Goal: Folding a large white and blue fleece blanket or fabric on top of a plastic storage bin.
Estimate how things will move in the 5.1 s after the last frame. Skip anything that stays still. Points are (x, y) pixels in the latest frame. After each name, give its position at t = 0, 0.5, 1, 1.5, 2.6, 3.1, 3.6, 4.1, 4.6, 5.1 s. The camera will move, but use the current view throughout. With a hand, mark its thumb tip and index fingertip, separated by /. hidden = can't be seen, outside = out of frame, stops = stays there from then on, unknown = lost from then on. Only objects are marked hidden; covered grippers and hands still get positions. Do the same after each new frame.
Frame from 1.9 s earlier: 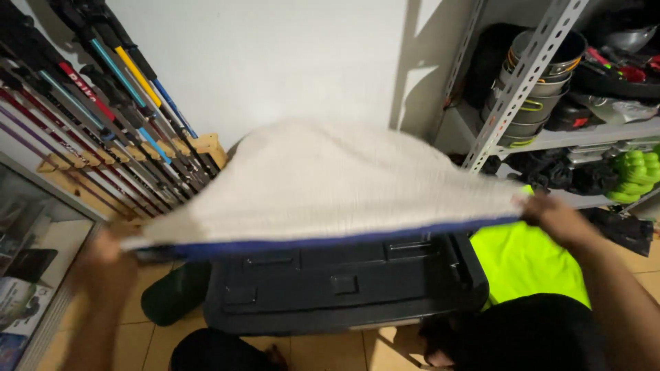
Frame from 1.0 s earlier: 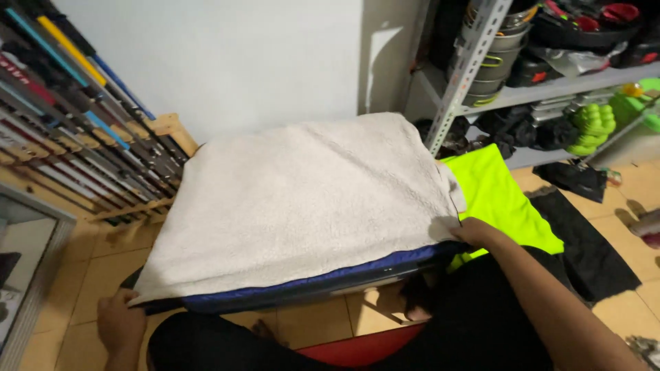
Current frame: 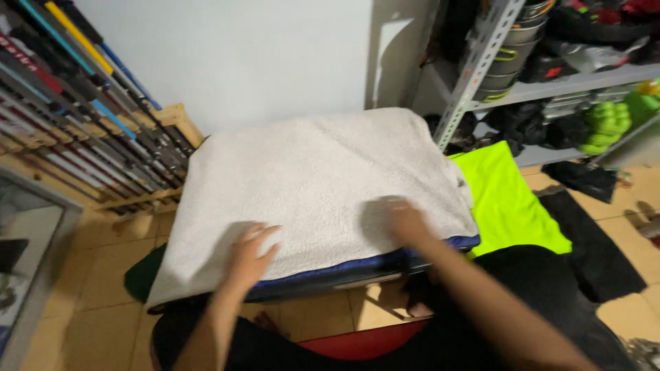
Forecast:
white and blue fleece blanket: (315, 201) (305, 201) (297, 202) (296, 202) (314, 201) (327, 200) (329, 196) (320, 199) (330, 224) (334, 238)
left hand: (276, 248)/(279, 228) (338, 248)/(330, 223) (316, 264)/(305, 238) (323, 273)/(327, 264) (321, 267)/(316, 243) (302, 263)/(288, 242) (189, 269)/(179, 279) (182, 266)/(172, 270) (161, 324)/(150, 347) (132, 304)/(137, 297)
right hand: (393, 221)/(395, 215) (356, 234)/(363, 211) (441, 220)/(446, 191) (471, 220)/(472, 222) (459, 207)/(479, 197) (318, 243)/(318, 223) (359, 230)/(364, 203) (444, 200)/(473, 208) (504, 232)/(516, 213) (540, 252)/(542, 227)

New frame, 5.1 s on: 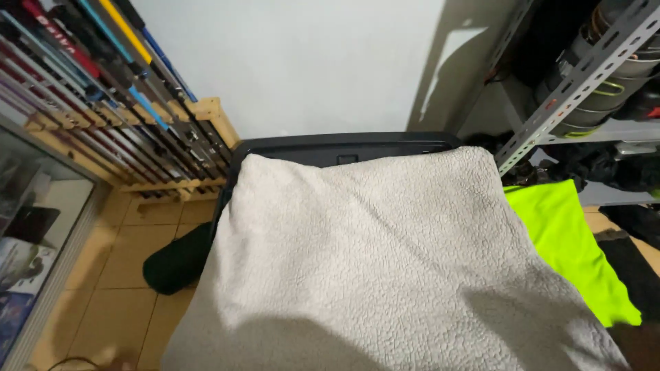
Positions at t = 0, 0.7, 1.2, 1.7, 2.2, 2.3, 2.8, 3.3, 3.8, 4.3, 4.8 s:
white and blue fleece blanket: (366, 263) (364, 236) (367, 233) (362, 228) (354, 203) (354, 211) (355, 200) (356, 197) (355, 208) (360, 229) (364, 244)
left hand: (147, 310)/(154, 299) (256, 168)/(265, 159) (237, 165)/(228, 158) (246, 178)/(232, 158) (239, 125)/(235, 101) (269, 140)/(262, 132) (260, 160)/(253, 143) (341, 176)/(335, 153) (315, 187)/(313, 188) (254, 223)/(240, 204) (314, 283)/(312, 250)
right hand: (601, 314)/(607, 284) (458, 173)/(461, 160) (505, 193)/(508, 187) (473, 176)/(476, 165) (450, 131)/(460, 107) (414, 142)/(417, 139) (439, 143)/(441, 143) (347, 176)/(347, 160) (398, 189)/(405, 173) (468, 210)/(477, 191) (442, 290)/(434, 278)

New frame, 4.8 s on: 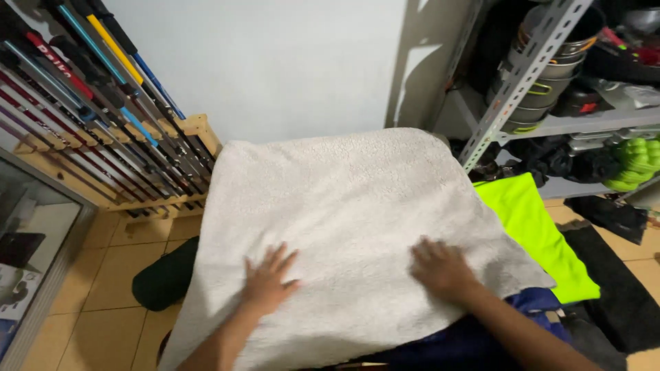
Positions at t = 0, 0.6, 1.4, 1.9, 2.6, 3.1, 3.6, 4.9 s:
white and blue fleece blanket: (345, 242) (344, 256) (345, 254) (344, 263) (328, 274) (347, 258) (355, 230) (329, 249)
left hand: (301, 282)/(298, 252) outside/(304, 337) (167, 365)/(188, 344) outside/(197, 349) outside/(150, 363) (344, 304)/(350, 279) (506, 297)/(508, 266) (327, 249)/(319, 226)
right hand: (419, 279)/(411, 269) (451, 368)/(438, 313) (542, 318)/(530, 298) (539, 343)/(520, 300) (515, 355)/(483, 328) (501, 265)/(503, 271) (516, 250)/(511, 248) (413, 254)/(410, 233)

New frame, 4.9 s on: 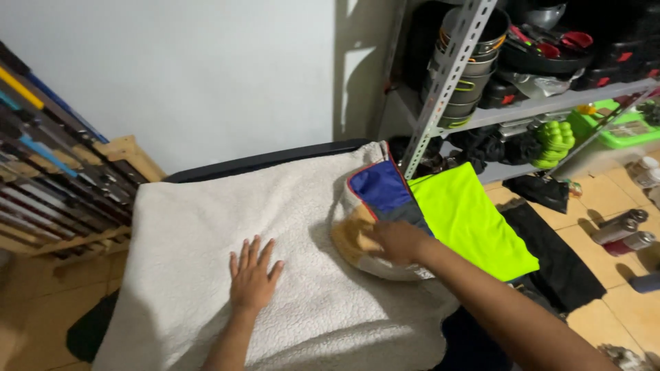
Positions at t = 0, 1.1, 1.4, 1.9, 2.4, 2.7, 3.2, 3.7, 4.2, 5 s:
white and blue fleece blanket: (284, 263) (286, 290) (288, 308) (299, 301) (298, 319) (293, 298) (286, 238) (280, 228) (286, 236) (287, 238)
left hand: (282, 262)/(271, 239) (280, 285)/(274, 258) outside outside outside outside (180, 205)/(170, 197) (240, 217)/(223, 205) (201, 222)/(189, 205) (205, 222)/(190, 205)
right hand: (367, 255)/(362, 234) (343, 290)/(337, 267) outside/(399, 341) (482, 335)/(452, 310) (538, 338)/(513, 332) (486, 263)/(471, 245) (356, 176)/(362, 164) (298, 201)/(297, 183) (351, 186)/(354, 170) (362, 187)/(364, 178)

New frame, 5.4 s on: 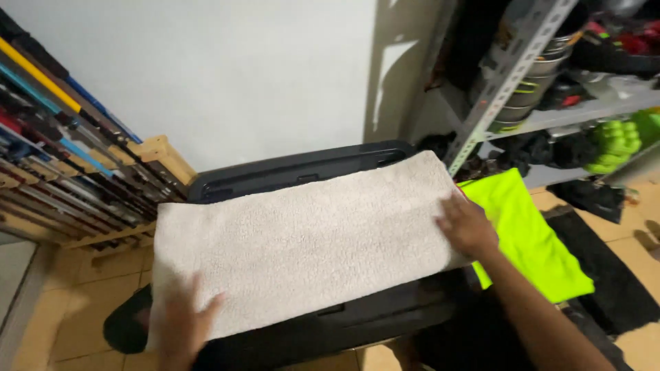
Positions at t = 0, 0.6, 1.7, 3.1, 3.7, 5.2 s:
white and blue fleece blanket: (315, 247) (329, 249) (325, 253) (339, 258) (355, 253) (250, 272)
left hand: (222, 293)/(197, 271) (173, 294)/(161, 310) (219, 263)/(197, 243) (267, 290)/(253, 265) (246, 292)/(233, 272) (181, 309)/(178, 293)
right hand: (437, 219)/(444, 202) (487, 219)/(491, 228) (412, 217)/(420, 192) (519, 225)/(510, 252) (518, 208)/(546, 200) (268, 319)/(264, 283)

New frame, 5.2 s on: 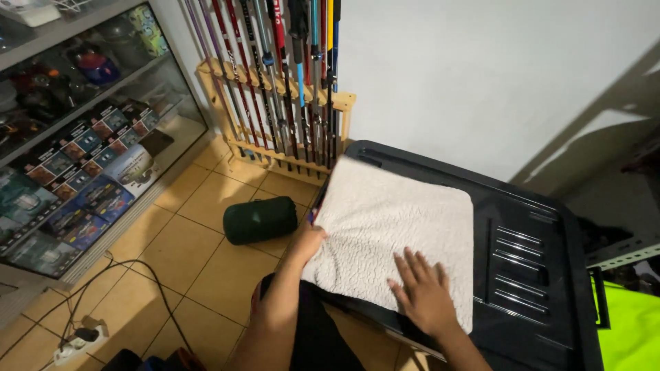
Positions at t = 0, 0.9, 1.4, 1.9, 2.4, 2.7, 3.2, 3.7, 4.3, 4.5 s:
white and blue fleece blanket: (392, 237) (401, 249) (443, 275) (446, 275) (590, 351) outside outside outside outside outside
left hand: (327, 232)/(323, 220) (351, 226)/(327, 219) (392, 229)/(377, 224) (412, 239)/(371, 244) (554, 290)/(523, 280) outside outside (593, 357)/(589, 343) (603, 364)/(604, 352) (605, 365)/(608, 353)
right hand: (391, 282)/(397, 252) (450, 297)/(481, 292) (513, 313)/(514, 324) (545, 309)/(521, 310) outside outside outside outside outside outside

